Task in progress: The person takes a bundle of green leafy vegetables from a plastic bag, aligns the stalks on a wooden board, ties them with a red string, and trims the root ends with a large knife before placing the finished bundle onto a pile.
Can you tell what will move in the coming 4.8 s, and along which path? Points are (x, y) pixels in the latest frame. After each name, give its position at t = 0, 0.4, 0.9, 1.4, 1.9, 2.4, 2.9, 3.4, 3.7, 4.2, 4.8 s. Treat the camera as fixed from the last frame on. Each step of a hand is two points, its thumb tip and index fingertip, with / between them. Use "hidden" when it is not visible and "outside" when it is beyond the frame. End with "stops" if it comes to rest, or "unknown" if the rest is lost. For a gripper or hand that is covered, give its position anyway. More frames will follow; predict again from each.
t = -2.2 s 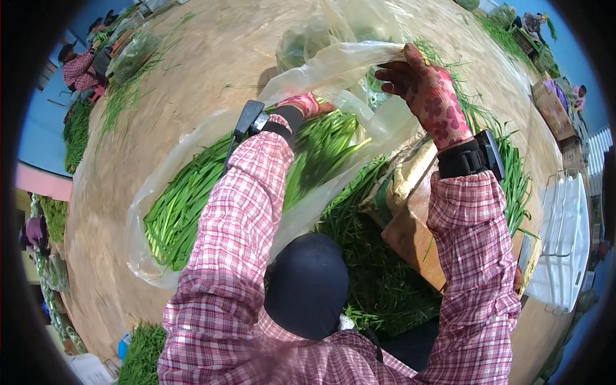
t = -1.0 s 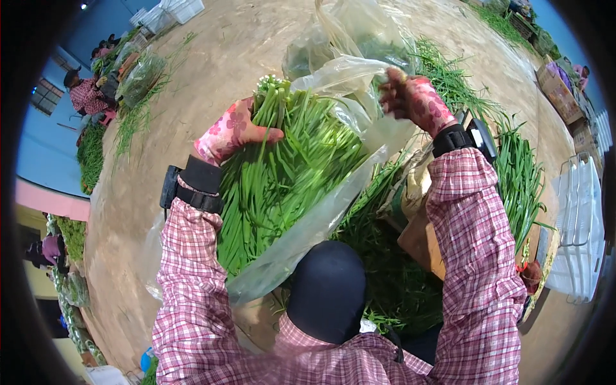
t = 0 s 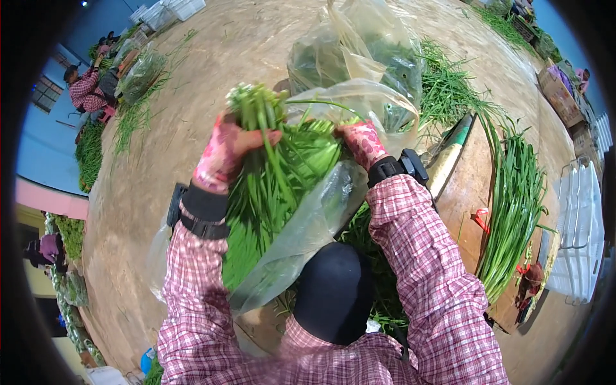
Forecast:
bunch of green chives: (262, 164) (220, 185) (285, 173) (298, 188) (164, 170) (280, 221) (286, 209) (439, 82) (493, 160) (472, 320) (548, 255)
left hand: (279, 133)/(275, 108) (210, 172)/(206, 115) (309, 146)/(303, 117) (331, 150)/(306, 85) (90, 114)/(127, 80) (287, 167)/(250, 67) (268, 144)/(292, 142) (186, 170)/(184, 160) (408, 324)/(469, 279) (472, 294)/(503, 268) (540, 270)/(559, 239)
right hand: (333, 135)/(338, 134) (338, 127)/(349, 137) (328, 125)/(325, 134) (347, 129)/(330, 107) (306, 179)/(299, 164) (284, 185)/(285, 132) (345, 109)/(314, 105) unknown

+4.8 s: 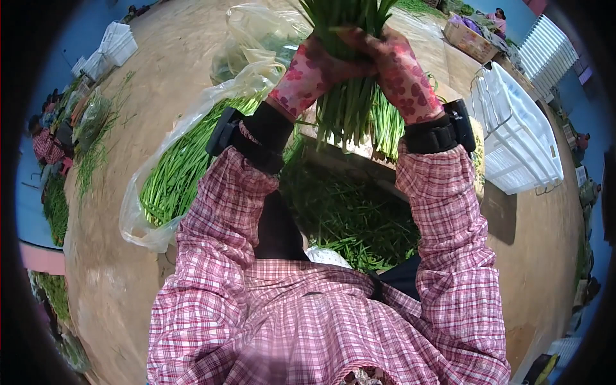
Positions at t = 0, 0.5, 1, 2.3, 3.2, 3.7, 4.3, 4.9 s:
bunch of green chives: (346, 48) (286, 54) (252, 137) (266, 165) (264, 163) (259, 145) (243, 139) (262, 127)
left hand: (367, 68)/(365, 45) (309, 72)/(314, 63) (257, 133)/(257, 105) (250, 168)/(240, 126) (223, 138)/(245, 117) (235, 126)/(235, 100) (219, 130)/(225, 105) (274, 112)/(285, 108)
right hand: (357, 56)/(346, 38) (364, 77)/(360, 50) (343, 173)/(343, 169) (377, 175)/(380, 156) (381, 159)/(372, 153) (370, 204)/(372, 199) (400, 199)/(408, 197) (348, 172)/(354, 157)

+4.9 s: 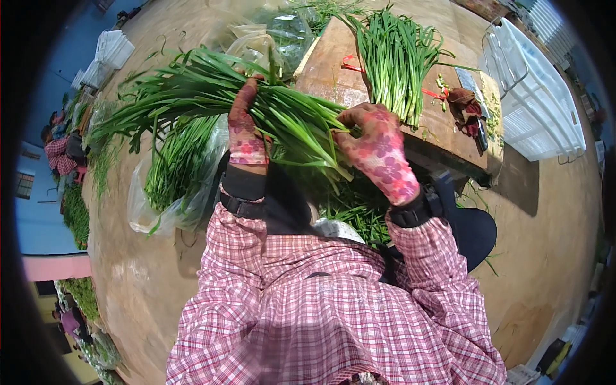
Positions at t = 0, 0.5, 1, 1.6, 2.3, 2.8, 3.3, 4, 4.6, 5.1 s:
bunch of green chives: (241, 99) (238, 96) (233, 95) (204, 107) (202, 110) (222, 106) (219, 103) (216, 91) (211, 82) (297, 91)
left hand: (250, 82)/(263, 77) (251, 86)/(259, 79) (239, 81)/(247, 75) (190, 102)/(202, 88) (179, 113)/(190, 95) (207, 108)/(218, 87) (208, 87)/(215, 78) (239, 71)/(243, 69) (250, 74)/(254, 69) (304, 87)/(314, 87)
right hand: (337, 135)/(343, 118) (395, 152)/(392, 156) (329, 143)/(342, 137) (394, 175)/(395, 165) (356, 139)/(357, 133) (326, 117)/(326, 109) (356, 124)/(357, 126) (333, 135)/(335, 125) (316, 147)/(339, 80) (327, 154)/(324, 148)

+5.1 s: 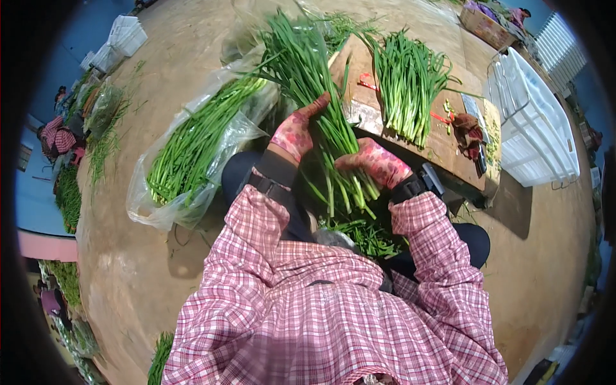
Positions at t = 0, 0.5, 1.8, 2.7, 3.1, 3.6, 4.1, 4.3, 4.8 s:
bunch of green chives: (316, 101) (299, 103) (248, 87) (252, 83) (278, 89) (276, 89) (290, 94) (293, 94) (269, 91)
left hand: (323, 97)/(331, 99) (307, 113)/(317, 92) (251, 69)/(249, 74) (246, 65)/(251, 62) (280, 72)/(276, 70) (266, 67)/(270, 66) (285, 75)/(289, 74) (291, 81)/(295, 78) (256, 70)/(266, 67)
right hand: (339, 164)/(336, 158) (389, 136)/(391, 126) (405, 194)/(406, 195) (365, 141)/(365, 141) (368, 128)/(370, 123) (377, 145)/(381, 141) (374, 129)/(374, 115) (370, 128)/(371, 117) (419, 146)/(414, 137)

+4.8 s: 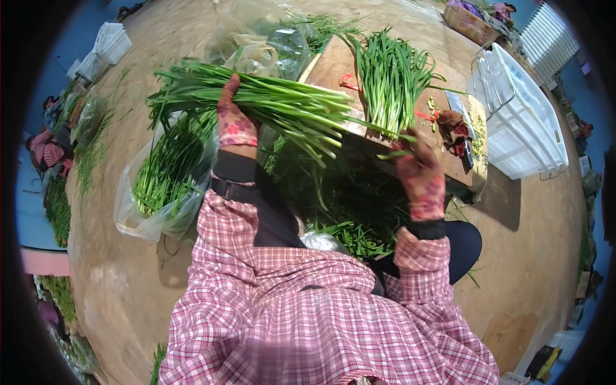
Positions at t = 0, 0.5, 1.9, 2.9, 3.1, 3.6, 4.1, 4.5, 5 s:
bunch of green chives: (250, 96) (269, 89) (252, 92) (251, 85) (287, 93) (275, 83) (273, 87) (271, 94) (272, 103)
left hand: (236, 75)/(246, 72) (263, 75)/(269, 71) (252, 68)/(251, 69) (228, 67)/(245, 63) (253, 67)/(273, 64) (238, 64)/(257, 60) (234, 71)/(255, 64) (233, 77)/(254, 71) (234, 87)/(257, 78)
right hand: (403, 145)/(398, 137) (366, 136)/(357, 125) (374, 151)/(377, 149) (380, 130)/(360, 126) (353, 131)/(322, 129) (321, 147)/(315, 134) (319, 144)/(310, 130) (359, 123)/(361, 109) (341, 116)/(352, 103)

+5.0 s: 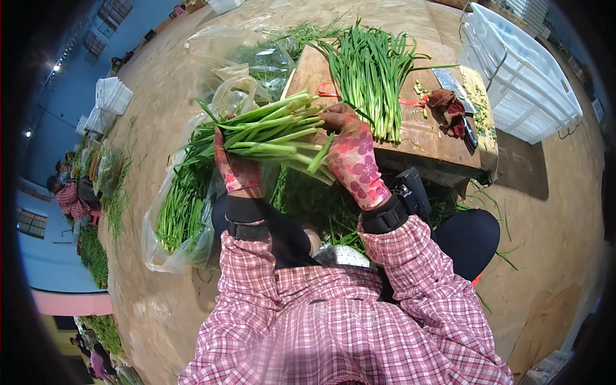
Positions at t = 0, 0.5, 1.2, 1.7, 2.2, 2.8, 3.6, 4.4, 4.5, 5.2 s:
bunch of green chives: (252, 135) (244, 134) (241, 144) (214, 136) (229, 113) (311, 122) (316, 130) stops
left hand: (213, 130)/(232, 115) (203, 126)/(217, 114) (204, 126)/(209, 114) (183, 127)/(190, 119) (238, 105)/(254, 97) (318, 160)/(334, 163) (335, 170)/(349, 170) (323, 158)/(337, 163) (317, 158)/(346, 163) (326, 170)/(338, 164)
right hand: (310, 134)/(318, 117) (358, 115)/(357, 109) (326, 141)/(307, 130) (355, 199)/(355, 167) (300, 179)/(315, 107) (342, 171)/(338, 173) (351, 172)/(359, 170) (334, 188)/(331, 189) (339, 185)/(334, 190) (342, 167)/(344, 161)

